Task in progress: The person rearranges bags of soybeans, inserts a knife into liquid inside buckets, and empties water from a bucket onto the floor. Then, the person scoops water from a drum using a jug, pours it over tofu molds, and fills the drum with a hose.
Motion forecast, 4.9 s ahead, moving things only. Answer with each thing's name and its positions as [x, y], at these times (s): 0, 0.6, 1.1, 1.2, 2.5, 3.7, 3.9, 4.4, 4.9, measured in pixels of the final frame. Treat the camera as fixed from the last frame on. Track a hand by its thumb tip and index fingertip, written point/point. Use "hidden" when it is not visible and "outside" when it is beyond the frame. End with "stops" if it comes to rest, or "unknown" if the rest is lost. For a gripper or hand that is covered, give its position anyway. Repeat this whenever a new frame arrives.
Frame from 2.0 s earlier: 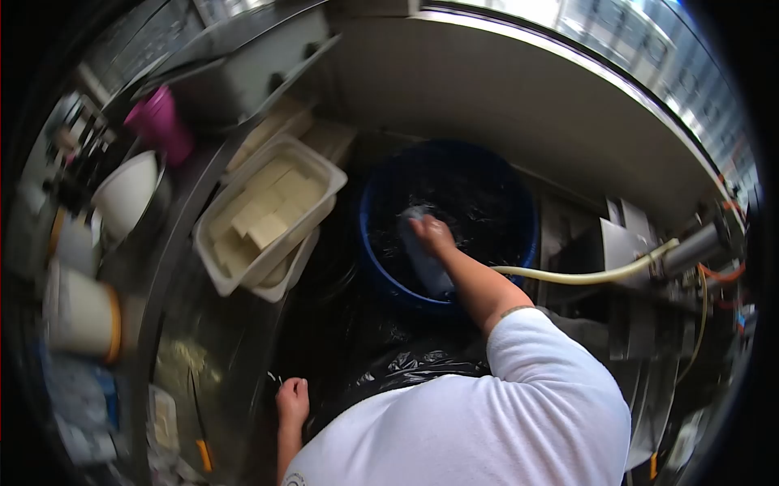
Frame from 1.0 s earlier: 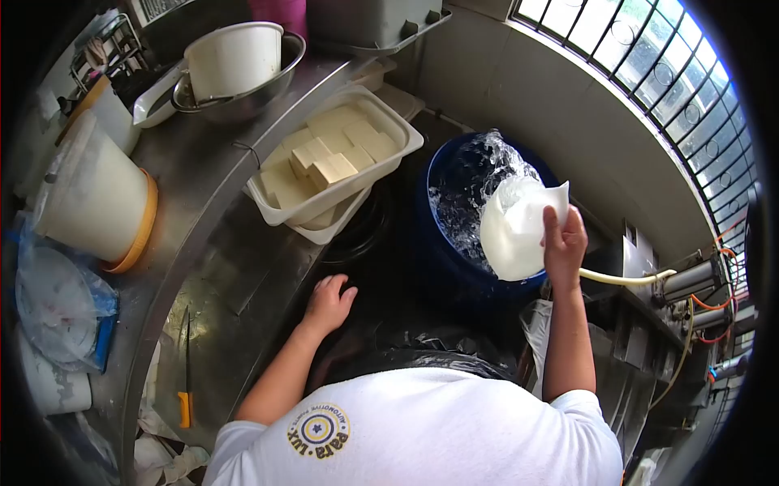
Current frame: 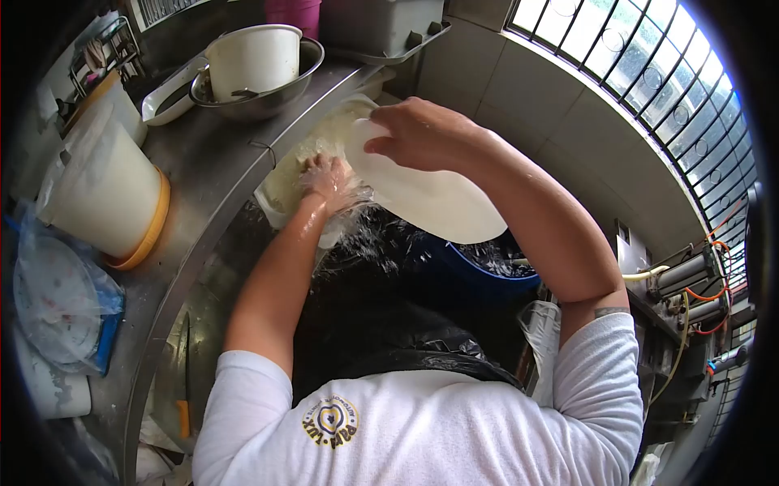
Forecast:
white cut plastic jug: [426, 192] [487, 214] [477, 243] [473, 238] [542, 427] [613, 482] outside [621, 436] [584, 468]
left hand: [354, 192]/[336, 155] [298, 258]/[260, 243] [301, 339]/[257, 320] [302, 340]/[257, 320] [293, 357]/[269, 328] [388, 428]/[381, 418] [358, 434]/[349, 427] [432, 417]/[427, 403] [415, 415]/[410, 413]
right hand: [373, 147]/[383, 131] [484, 169]/[490, 153] [473, 223]/[473, 212] [475, 220]/[477, 210] [584, 405]/[579, 402] [630, 478]/[627, 475] outside [645, 409]/[650, 406] [601, 463]/[611, 449]

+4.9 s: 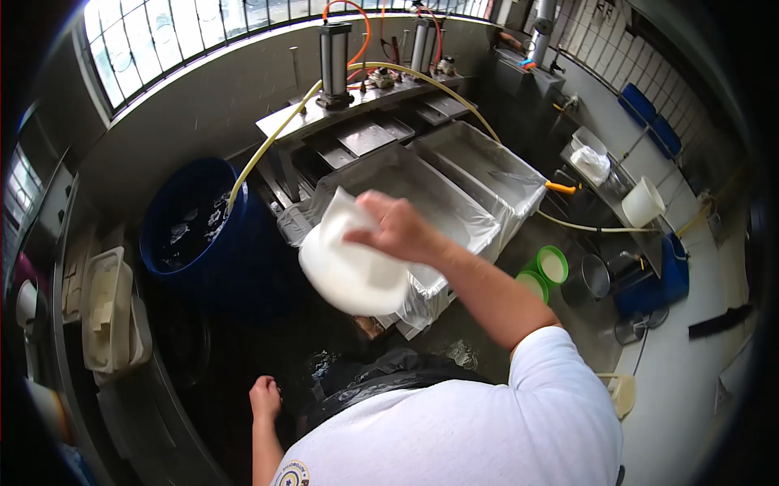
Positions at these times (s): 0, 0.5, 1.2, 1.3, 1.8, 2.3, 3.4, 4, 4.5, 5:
white cut plastic jug: [349, 259] [408, 346] outside outside [546, 452] hidden [656, 342] [684, 287] [663, 286] [645, 281]
left hand: [272, 379]/[273, 382] [305, 316]/[305, 310] [510, 338]/[507, 332] [538, 347]/[538, 339] [595, 357]/[597, 350] [582, 345]/[572, 345] [660, 295]/[656, 294] [673, 238]/[669, 239] stops
right hand: [349, 235]/[356, 214] [424, 346]/[434, 336] outside outside [550, 455]/[552, 456] [555, 464]/[551, 470] [672, 334]/[671, 339] [696, 279]/[697, 278] [670, 277]/[669, 275] [655, 276]/[654, 275]

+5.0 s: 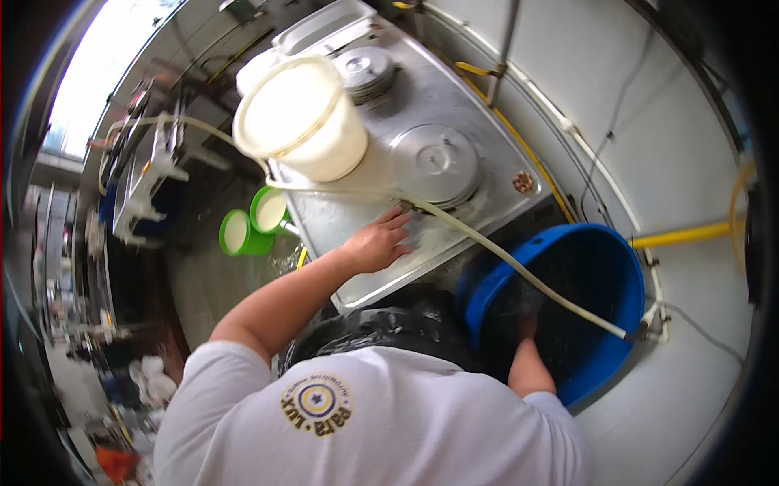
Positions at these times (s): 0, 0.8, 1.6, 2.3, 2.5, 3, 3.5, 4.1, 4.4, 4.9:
white cut plastic jug: [521, 304] [562, 320] [582, 297] [569, 335] [569, 335] [569, 335] [569, 335] [569, 335] [569, 335] [574, 317]
left hand: [406, 252]/[405, 236] [482, 248]/[475, 234] [459, 212]/[464, 207] [400, 216]/[400, 227] [402, 211]/[402, 224] [404, 204]/[402, 217] [409, 218]/[408, 223] [401, 226]/[395, 208] [404, 226]/[397, 211] [404, 229]/[392, 220]
right hand: [516, 311]/[521, 306] [522, 291]/[540, 253] [507, 267]/[525, 256] [497, 270]/[519, 268] [497, 267]/[520, 268] [496, 266]/[515, 267] [497, 267]/[519, 266] [519, 273]/[525, 273] [539, 329]/[522, 319] [593, 336]/[596, 343]

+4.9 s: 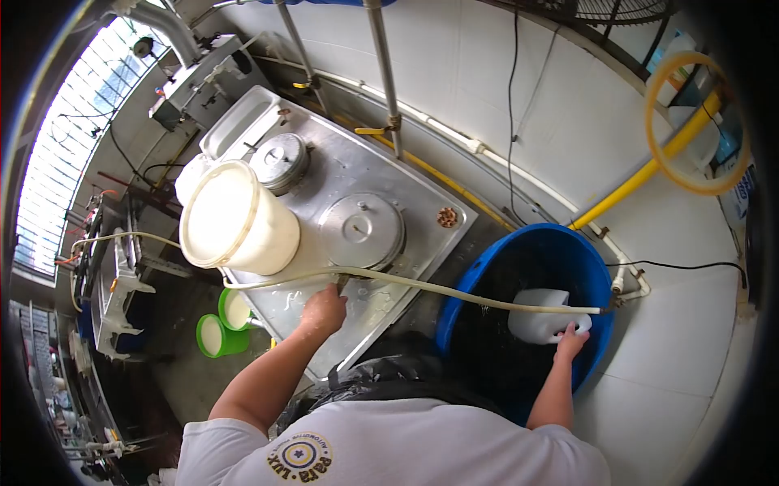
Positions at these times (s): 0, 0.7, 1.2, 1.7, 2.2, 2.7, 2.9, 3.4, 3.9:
white cut plastic jug: [544, 316] [482, 339] [481, 328] [483, 333] [487, 342] [436, 326] [438, 331] [461, 322] [479, 224]
left hand: [344, 300]/[333, 295] [342, 299]/[333, 298] [337, 303]/[333, 300] [334, 308]/[334, 300] [336, 304]/[331, 292] [382, 279]/[384, 273] [352, 294]/[352, 287] [365, 290]/[360, 277] [382, 225]/[389, 222]
right hand: [571, 324]/[577, 329] [485, 326]/[489, 326] [465, 321]/[471, 312] [466, 338]/[469, 329] [474, 354]/[489, 340] [383, 332]/[388, 290] [387, 335]/[398, 294] [381, 318]/[392, 296] [337, 279]/[339, 265]

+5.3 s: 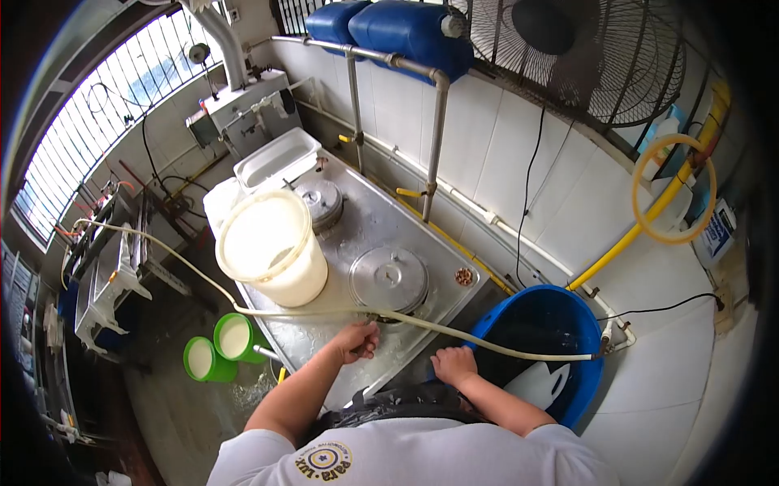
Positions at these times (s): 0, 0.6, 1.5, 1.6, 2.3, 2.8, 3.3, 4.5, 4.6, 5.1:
left hand: [376, 324]/[376, 330] [374, 322]/[376, 331] [363, 334]/[360, 343] [360, 339]/[359, 346] [281, 410]/[284, 410] [274, 408]/[279, 409] [290, 401]/[294, 402] [292, 401]/[296, 401] stops
right hand: [433, 358]/[442, 360] [431, 363]/[441, 362] [431, 364]/[442, 363] [432, 365]/[442, 363] [350, 328]/[352, 330] [353, 323]/[351, 327] [367, 314]/[356, 321] [357, 323]/[363, 323] [358, 321]/[364, 324] [372, 322]/[371, 334]

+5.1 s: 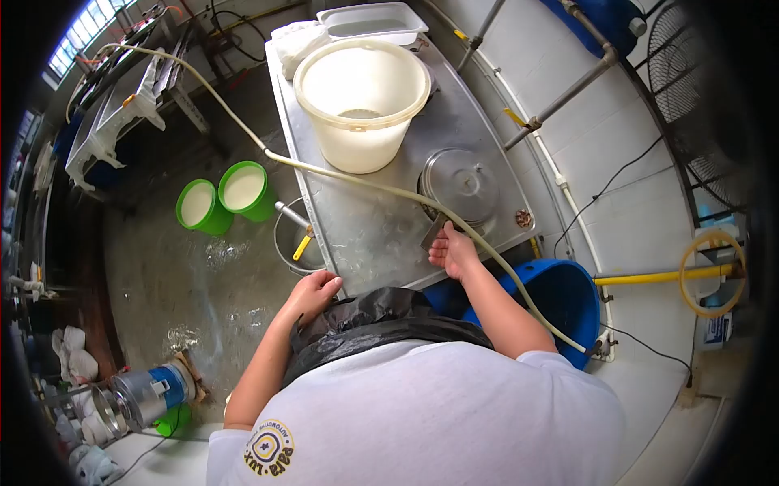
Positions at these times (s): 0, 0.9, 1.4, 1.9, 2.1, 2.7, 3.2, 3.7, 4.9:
left hand: [339, 281]/[336, 280] [307, 318]/[305, 316] [217, 375]/[218, 367] [202, 412]/[205, 409] [194, 414]/[198, 412] [109, 355]/[111, 356] [97, 296]/[99, 292] [87, 284]/[91, 274] [82, 273]/[85, 267]
right hand: [445, 223]/[438, 235] [350, 288]/[350, 275] [253, 345]/[250, 329] [204, 379]/[204, 365] [190, 378]/[192, 367] [102, 326]/[110, 325] [91, 295]/[102, 298] [73, 284]/[85, 288] [71, 273]/[80, 276]

